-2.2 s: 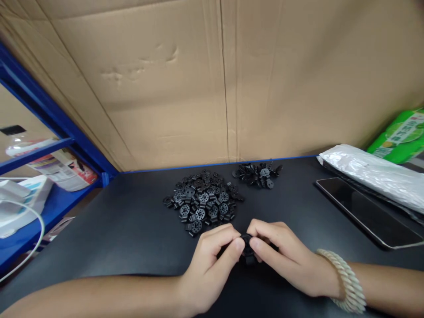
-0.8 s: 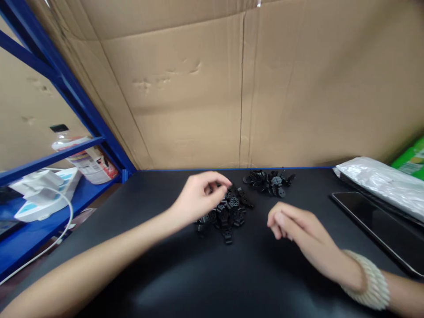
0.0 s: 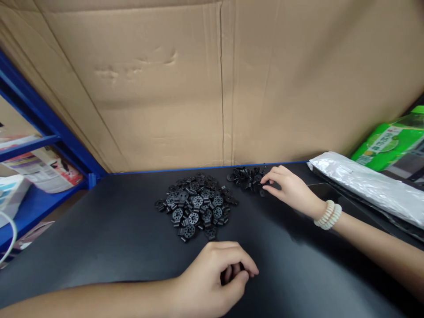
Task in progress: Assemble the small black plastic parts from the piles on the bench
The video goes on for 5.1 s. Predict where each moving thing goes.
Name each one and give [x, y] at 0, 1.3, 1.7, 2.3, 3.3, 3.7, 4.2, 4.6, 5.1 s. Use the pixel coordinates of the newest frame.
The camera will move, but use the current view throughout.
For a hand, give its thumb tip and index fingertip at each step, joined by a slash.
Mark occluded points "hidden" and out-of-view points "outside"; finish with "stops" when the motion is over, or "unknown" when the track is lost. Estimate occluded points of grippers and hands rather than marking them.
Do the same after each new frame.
black plastic hinged wheel clip: [264, 190] [241, 253] [246, 257] [247, 264] hidden hidden hidden hidden hidden
black plastic hinged wheel clip: hidden [255, 189] [255, 189] [255, 189] [255, 189] [255, 189] [254, 187] [241, 219] [236, 231]
left hand: [244, 275]/[260, 281] [239, 243]/[235, 270] [242, 249]/[238, 276] [242, 253]/[236, 284] [188, 183]/[191, 182] [247, 287]/[261, 294] [247, 274]/[259, 275] [244, 254]/[236, 221] [240, 243]/[233, 224]
right hand: [266, 184]/[262, 185] [243, 250]/[256, 260] [249, 248]/[259, 269] [254, 253]/[262, 277] [245, 255]/[254, 275] [265, 186]/[260, 183] [263, 186]/[257, 185] [243, 226]/[250, 224] [239, 246]/[245, 245]

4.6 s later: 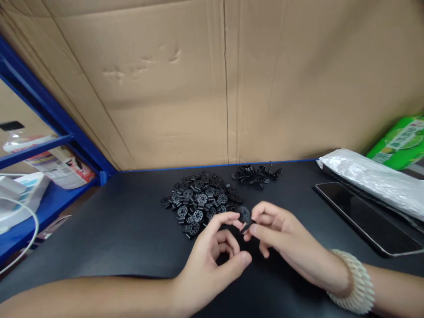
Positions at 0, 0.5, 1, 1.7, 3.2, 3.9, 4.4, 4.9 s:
black plastic hinged wheel clip: [245, 218] [241, 230] [244, 250] hidden [169, 233] stops
black plastic hinged wheel clip: hidden hidden hidden hidden [263, 189] [241, 252] [240, 240] [244, 267]
left hand: [248, 253]/[240, 220] [244, 242]/[238, 223] [242, 243]/[240, 243] [198, 192]/[198, 190] [234, 275]/[249, 276] [244, 268]/[243, 249] [244, 253]/[229, 255] [246, 253]/[238, 270]
right hand: [248, 225]/[255, 223] [243, 245]/[249, 244] [244, 242]/[256, 267] [247, 229]/[251, 256] [265, 197]/[260, 194] [239, 261]/[241, 259] [242, 252]/[240, 251] [242, 252]/[251, 268]

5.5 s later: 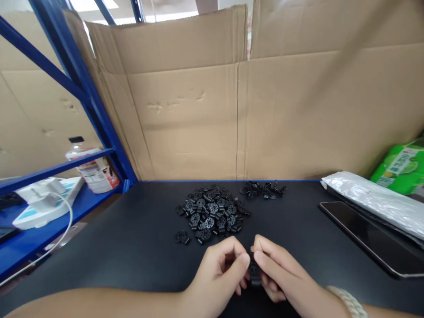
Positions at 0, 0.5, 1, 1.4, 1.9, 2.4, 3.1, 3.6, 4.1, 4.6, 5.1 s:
black plastic hinged wheel clip: hidden hidden hidden [269, 191] [260, 236] [249, 248] [251, 253] hidden hidden hidden hidden
black plastic hinged wheel clip: hidden hidden hidden hidden hidden hidden hidden hidden hidden [279, 187] [260, 239]
left hand: [253, 252]/[246, 269] [204, 187]/[199, 191] [256, 284]/[264, 280] [256, 288]/[266, 288] [258, 255]/[257, 255] [248, 242]/[247, 259] [250, 249]/[249, 268] [256, 279]/[256, 301] [254, 274]/[254, 294] [253, 272]/[254, 295] [257, 257]/[257, 258]
right hand: [252, 249]/[261, 270] [269, 208]/[267, 223] [289, 190]/[290, 190] [268, 191]/[269, 190] [262, 223]/[268, 235] [250, 242]/[258, 252] [253, 244]/[263, 258] [229, 202]/[233, 211] [294, 183]/[284, 178] [288, 187]/[280, 188] [263, 228]/[266, 237]

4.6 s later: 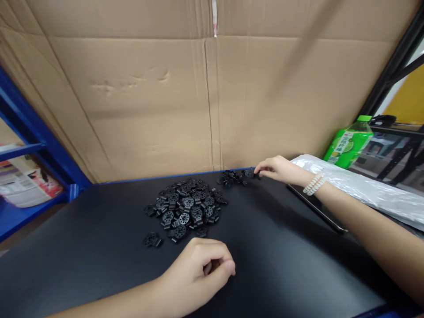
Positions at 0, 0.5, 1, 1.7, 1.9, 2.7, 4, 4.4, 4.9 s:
black plastic hinged wheel clip: [252, 174] [234, 227] [225, 238] [227, 252] [227, 258] hidden hidden hidden hidden
black plastic hinged wheel clip: hidden [260, 185] [260, 185] [260, 185] [260, 185] [260, 185] [264, 178] [232, 233] [223, 249]
left hand: [229, 262]/[231, 285] [231, 246]/[232, 247] [231, 250]/[228, 251] [225, 239]/[226, 261] [225, 241]/[224, 267] [177, 189]/[182, 186] [225, 258]/[236, 254] [230, 246]/[231, 240] [225, 241]/[220, 254]
right hand: [260, 173]/[253, 175] [236, 216]/[240, 224] [227, 252]/[240, 245] [223, 237]/[237, 257] [223, 241]/[240, 260] [238, 211]/[259, 233] [267, 181]/[266, 181] [236, 224]/[220, 226] [224, 243]/[230, 239]

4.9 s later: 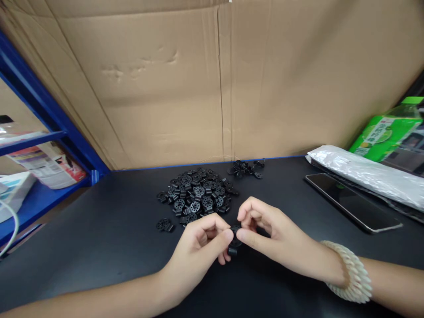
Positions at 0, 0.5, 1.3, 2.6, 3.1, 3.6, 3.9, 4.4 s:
black plastic hinged wheel clip: hidden [256, 175] [256, 175] [256, 175] [260, 178] [252, 195] [248, 236] [240, 244]
left hand: [237, 231]/[232, 244] [238, 232]/[233, 246] [236, 235]/[234, 249] [240, 276]/[253, 267] [242, 283]/[259, 274] [236, 260]/[249, 248] [244, 261]/[233, 231] [238, 240]/[233, 228]
right hand: [236, 234]/[243, 230] [236, 232]/[252, 251] [237, 236]/[250, 254] [268, 174]/[266, 180] [264, 189]/[260, 185] [256, 195]/[251, 194] [247, 228]/[239, 218] [239, 229]/[238, 231]

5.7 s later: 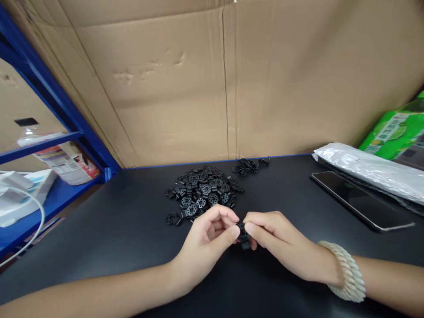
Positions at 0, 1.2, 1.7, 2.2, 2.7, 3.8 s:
black plastic hinged wheel clip: [243, 234] [201, 186] hidden hidden hidden hidden
black plastic hinged wheel clip: [264, 162] [264, 162] [264, 162] [267, 160] [245, 216] [238, 233]
left hand: [243, 229]/[237, 225] [204, 193]/[210, 188] [246, 271]/[260, 264] [244, 269]/[260, 265] [239, 229]/[236, 203] [246, 239]/[231, 227]
right hand: [243, 225]/[255, 249] [247, 214]/[252, 239] [273, 162]/[272, 165] [262, 159]/[261, 157] [252, 214]/[248, 202] [238, 231]/[247, 237]

